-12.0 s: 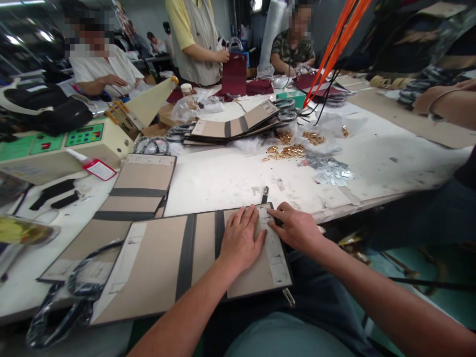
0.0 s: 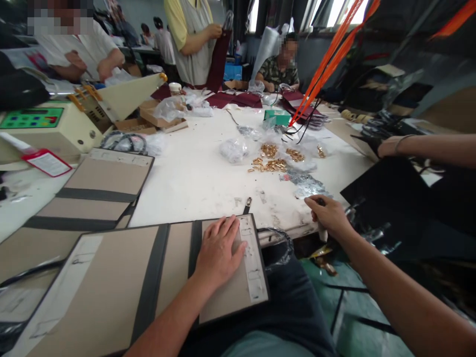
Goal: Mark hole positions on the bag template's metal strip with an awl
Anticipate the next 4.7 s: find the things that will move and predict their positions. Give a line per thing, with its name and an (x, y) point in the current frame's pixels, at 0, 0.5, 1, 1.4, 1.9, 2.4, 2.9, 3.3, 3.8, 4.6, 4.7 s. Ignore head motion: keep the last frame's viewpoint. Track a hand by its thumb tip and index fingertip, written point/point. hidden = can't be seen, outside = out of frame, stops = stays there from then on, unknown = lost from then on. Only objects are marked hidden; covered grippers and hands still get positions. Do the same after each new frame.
awl with wrapped handle: (321, 222) (318, 194) (319, 195) (320, 193) (252, 214) (254, 221) (252, 216) (237, 218) (231, 221) (231, 223) (235, 224)
small silver metal plate: hidden hidden hidden (309, 195) (241, 218) (243, 226) stops
right hand: (306, 199)/(307, 203) (308, 195)/(308, 193) (313, 198)/(309, 194) (306, 195)/(312, 201) (244, 218)/(249, 224) (246, 222)/(255, 228) (260, 183)/(270, 200) (239, 191)/(249, 207) (230, 196)/(242, 214) (232, 199)/(242, 217) (232, 200)/(243, 216)

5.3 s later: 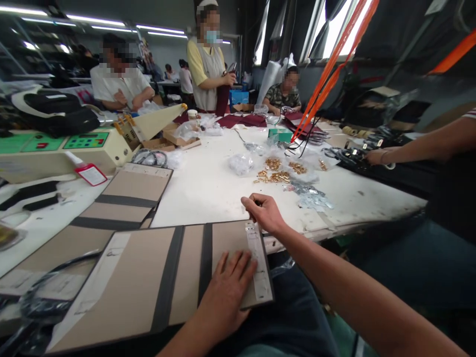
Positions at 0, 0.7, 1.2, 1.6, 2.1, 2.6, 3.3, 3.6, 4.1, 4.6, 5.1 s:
awl with wrapped handle: (256, 207) (297, 195) (305, 195) (294, 186) (260, 235) (258, 236) (262, 238) (261, 242) (266, 224) (267, 235) (246, 242)
small silver metal plate: hidden hidden (287, 187) (284, 192) (252, 247) (251, 250) stops
left hand: (244, 308)/(257, 262) (244, 303)/(257, 256) (244, 302)/(256, 255) (253, 305)/(256, 257) (253, 307)/(258, 261) (252, 306)/(258, 257) (252, 305)/(256, 256) (253, 308)/(256, 256) stops
right hand: (242, 199)/(250, 213) (284, 189)/(284, 187) (288, 186)/(289, 187) (285, 192)/(286, 192) (254, 249)/(254, 248) (252, 249)/(252, 248) (255, 245)/(253, 244) (257, 246)/(253, 248) (250, 230)/(255, 233) (278, 208)/(283, 222) (242, 212)/(251, 232)

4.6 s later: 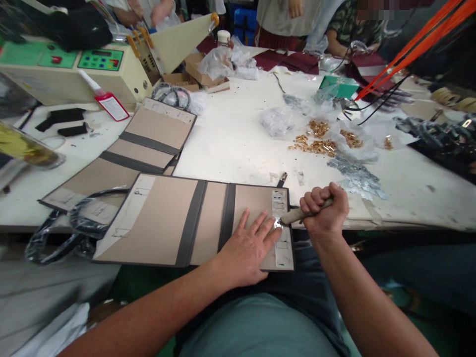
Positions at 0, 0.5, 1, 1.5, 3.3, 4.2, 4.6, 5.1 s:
beige and black bag panel with handles: (197, 222) (197, 222) (197, 222) (197, 222) (190, 211) (146, 209) (142, 228) (360, 240)
awl with wrapped handle: (301, 212) (282, 217) (278, 213) (283, 218) (343, 270) (283, 226) hidden hidden
left hand: (270, 272)/(281, 230) (267, 273)/(281, 231) (266, 275)/(280, 233) (266, 276)/(279, 233) (177, 257)/(183, 233) unknown
right hand: (328, 185)/(327, 202) (284, 180)/(289, 206) (274, 186)/(281, 214) (287, 186)/(289, 212) (340, 226)/(334, 244) unknown

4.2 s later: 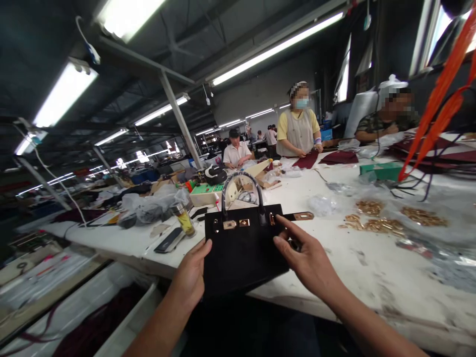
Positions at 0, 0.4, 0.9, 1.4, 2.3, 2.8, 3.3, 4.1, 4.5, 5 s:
beige and black bag panel with handles: (245, 250) (246, 254) (315, 255) (375, 320) (369, 332) (368, 321) (364, 315) (361, 316) (357, 312) (373, 331)
awl with wrapped handle: (293, 244) (273, 272) (297, 241) (316, 218) (310, 247) (307, 259) (306, 270) (288, 256) (285, 264) (318, 273)
small silver metal plate: hidden hidden hidden hidden (297, 339) (299, 329) (301, 327) (301, 330) (301, 329) (303, 339)
small silver metal plate: hidden hidden (279, 181) (279, 266) (294, 289) (294, 285) (295, 283) (291, 288) (290, 289) (295, 294)
left hand: (216, 239)/(216, 235) (214, 250)/(216, 241) (325, 309)/(313, 249) (254, 262)/(271, 252) (291, 290)/(297, 296) (293, 286)/(298, 296) (293, 284)/(299, 294) (292, 287)/(298, 296) (291, 288)/(297, 297) (294, 295)/(300, 304)
right hand: (275, 236)/(276, 217) (249, 269)/(249, 241) unknown

